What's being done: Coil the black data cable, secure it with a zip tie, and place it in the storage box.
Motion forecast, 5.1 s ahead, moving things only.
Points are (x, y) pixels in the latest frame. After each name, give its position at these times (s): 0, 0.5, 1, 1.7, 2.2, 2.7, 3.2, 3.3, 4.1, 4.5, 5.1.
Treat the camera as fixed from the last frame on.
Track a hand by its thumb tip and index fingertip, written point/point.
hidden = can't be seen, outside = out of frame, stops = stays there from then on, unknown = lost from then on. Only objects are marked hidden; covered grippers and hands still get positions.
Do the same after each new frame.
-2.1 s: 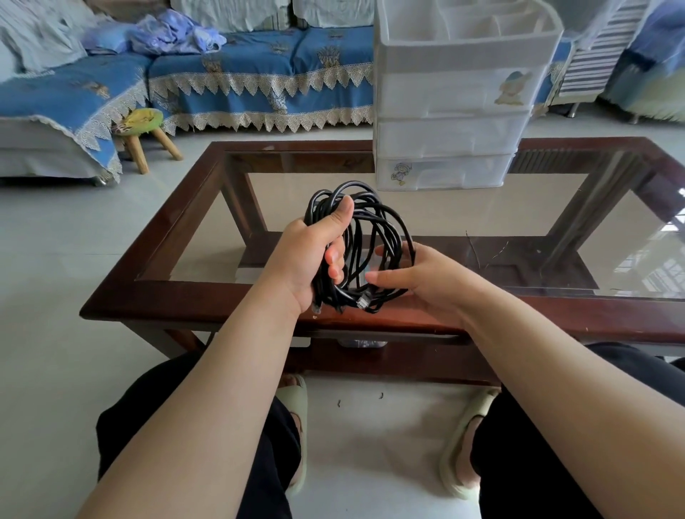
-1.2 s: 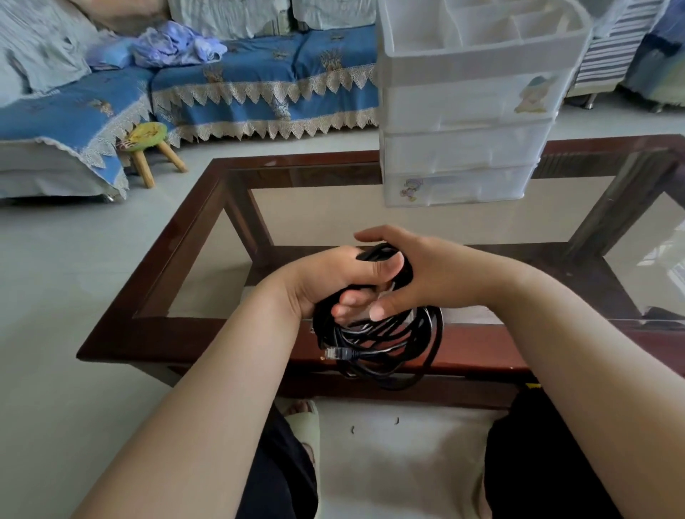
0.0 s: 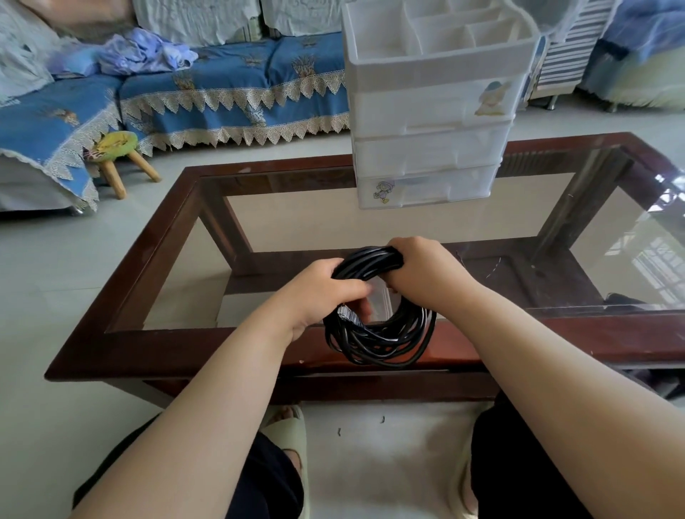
coiled black data cable: (379, 307) (397, 316) (408, 316) (390, 310) (385, 304) (394, 304) (406, 302) (408, 302) (404, 316) (402, 333) (416, 328)
thin black twist tie: (490, 271) (490, 271) (490, 271) (490, 271) (490, 271) (489, 293) (505, 268) (502, 252) (438, 254) (445, 260) (457, 249)
left hand: (370, 288)/(369, 287) (406, 279)/(391, 296) (406, 260)/(400, 294) (380, 248)/(379, 288) (375, 243)/(377, 281) (388, 243)/(384, 286) (403, 241)/(397, 283) (405, 240)/(400, 282) (415, 250)/(402, 288) (418, 260)/(407, 299) (415, 256)/(416, 264)
right hand: (381, 264)/(386, 268) (399, 274)/(399, 278) (399, 271)/(407, 270) (451, 257)/(477, 266) (459, 271)/(468, 273) (466, 278)/(497, 285) (492, 276)/(489, 285) (485, 267)/(480, 272) (400, 272)/(400, 238) (397, 287)/(397, 262) (408, 280)/(419, 264)

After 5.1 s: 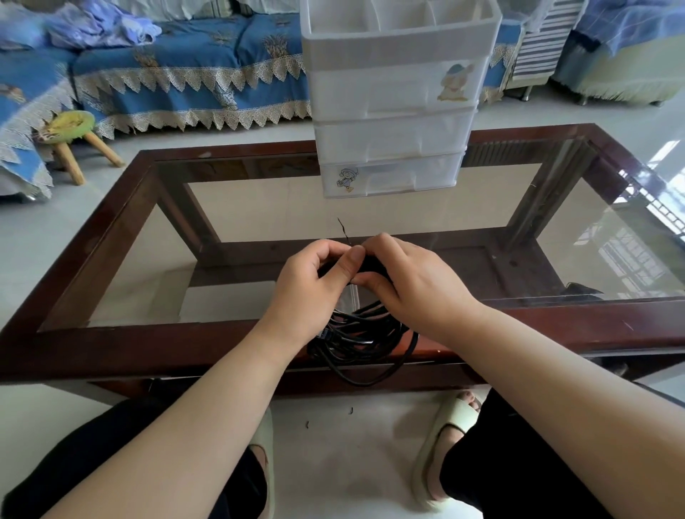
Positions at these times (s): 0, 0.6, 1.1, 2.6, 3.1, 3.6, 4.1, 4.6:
coiled black data cable: (362, 323) (358, 317) (361, 310) (318, 317) (309, 326) (305, 322) (290, 304) (293, 304)
thin black twist tie: (348, 242) (340, 241) (343, 242) (316, 263) (320, 274) (303, 281) (278, 280) hidden
left hand: (361, 247)/(364, 256) (353, 249)/(361, 248) (356, 251)/(349, 241) (340, 280)/(317, 257) (328, 293)/(312, 258) (318, 296)/(299, 260) (272, 264)/(306, 277) (276, 270)/(302, 274)
right hand: (353, 273)/(368, 256) (349, 272)/(370, 258) (352, 263)/(367, 249) (314, 272)/(322, 265) (308, 283)/(318, 282) (307, 279)/(312, 281) (287, 267)/(299, 272) (284, 277)/(278, 270)

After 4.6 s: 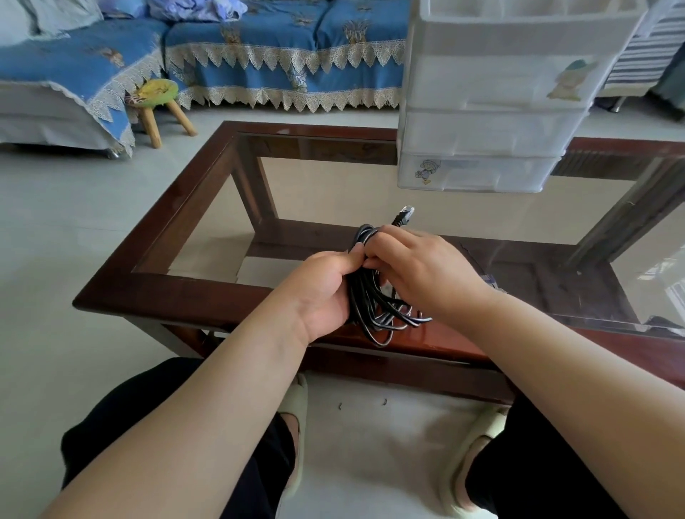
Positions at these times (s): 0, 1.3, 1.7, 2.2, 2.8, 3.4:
coiled black data cable: (376, 285) (389, 272) (389, 271) (387, 250) (401, 237) (375, 196)
left hand: (364, 249)/(384, 257) (376, 234)/(400, 246) (381, 237)/(401, 248) (378, 236)/(387, 242) (383, 228)/(400, 214) (390, 213)/(373, 186)
right hand: (372, 257)/(369, 249) (393, 243)/(408, 254) (386, 251)/(404, 252) (408, 260)/(402, 261) (391, 228)/(410, 247) (400, 204)/(414, 229)

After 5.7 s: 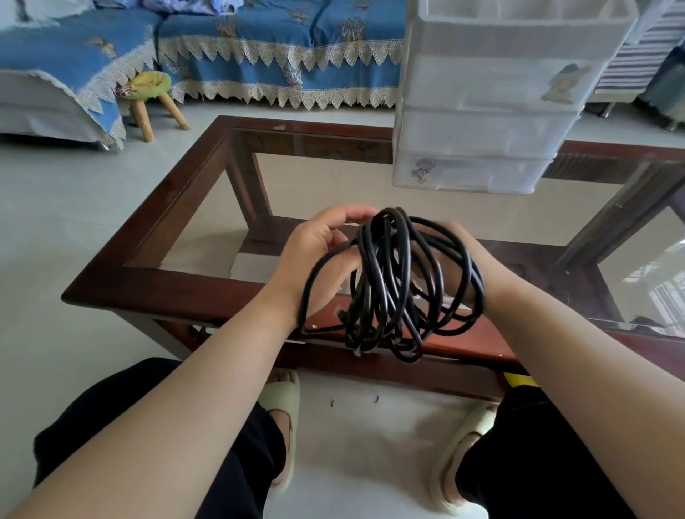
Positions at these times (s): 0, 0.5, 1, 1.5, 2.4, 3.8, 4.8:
coiled black data cable: (396, 282) (399, 284) (377, 216) (413, 180) (389, 205) (405, 255) (417, 285)
left hand: (389, 245)/(394, 211) (384, 231)/(385, 256) (392, 247)/(392, 214) (393, 251)/(405, 217) (392, 233)/(398, 212) (412, 262)/(382, 163) (404, 244)/(406, 235)
right hand: (386, 239)/(388, 258) (398, 235)/(418, 258) (398, 219)/(413, 250) (408, 246)/(434, 251) (396, 222)/(411, 243) (391, 271)/(411, 221) (407, 260)/(419, 242)

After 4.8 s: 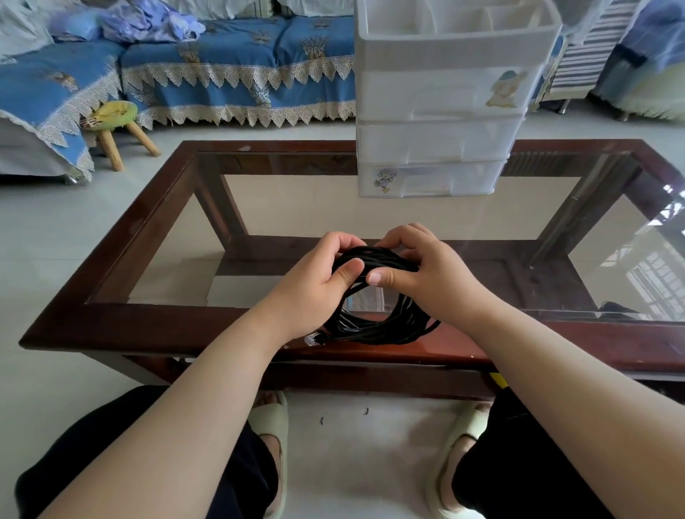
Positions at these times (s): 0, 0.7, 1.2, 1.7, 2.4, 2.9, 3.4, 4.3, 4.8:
coiled black data cable: (377, 296) (374, 307) (363, 291) (366, 289) (368, 297) (371, 301) (365, 355) (354, 391) (338, 377)
thin black twist tie: hidden (433, 284) (398, 267) (381, 270) (372, 265) (365, 266) (369, 282) (374, 298) (368, 299)
left hand: (361, 257)/(364, 247) (351, 252)/(354, 257) (340, 239)/(334, 243) (367, 247)/(348, 240) (366, 251)/(367, 240) (363, 253)/(363, 241) (376, 287)/(370, 278) (373, 301)/(380, 289) (371, 305)/(376, 285)
right hand: (362, 273)/(375, 253) (430, 274)/(447, 281) (398, 274)/(404, 291) (384, 268)/(395, 282) (365, 262)/(377, 255) (370, 262)/(370, 257) (364, 288)/(358, 276) (373, 287)/(386, 293) (365, 299)/(387, 308)

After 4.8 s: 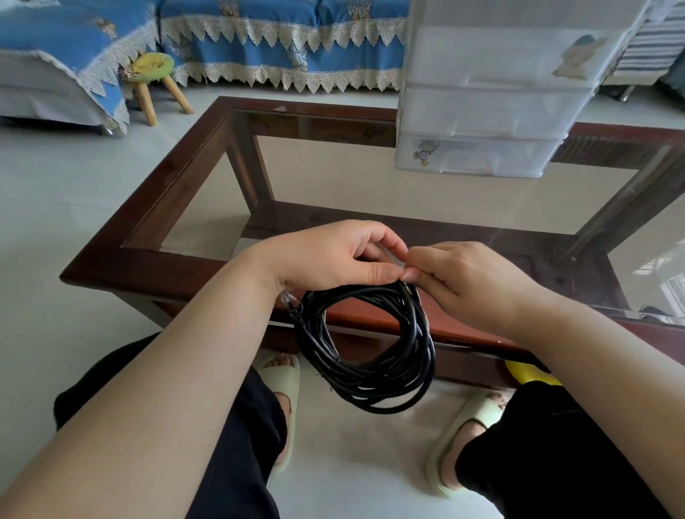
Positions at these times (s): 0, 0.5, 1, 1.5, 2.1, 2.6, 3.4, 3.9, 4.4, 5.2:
coiled black data cable: (365, 342) (359, 318) (370, 248) (393, 240) (371, 213) (396, 148) (377, 181) (395, 126) (378, 110) (382, 119)
thin black twist tie: (404, 269) (396, 256) (401, 227) (409, 218) (418, 207) (415, 223) (426, 194) (437, 174) (435, 128) (437, 125)
left hand: (409, 273)/(413, 256) (406, 280)/(413, 254) (406, 240)/(407, 190) (405, 248)/(406, 200) (411, 237)/(404, 217) (389, 200)/(407, 185) (410, 211)/(412, 186) (420, 168)/(423, 142) (414, 137)/(405, 119) (417, 133)/(408, 126)
right hand: (401, 268)/(421, 280) (396, 262)/(411, 280) (400, 214)/(420, 244) (410, 217)/(418, 239) (418, 198)/(442, 233) (417, 218)/(451, 218) (435, 180)/(437, 188) (439, 168)/(440, 183) (497, 84)/(485, 106) (509, 75)/(512, 89)

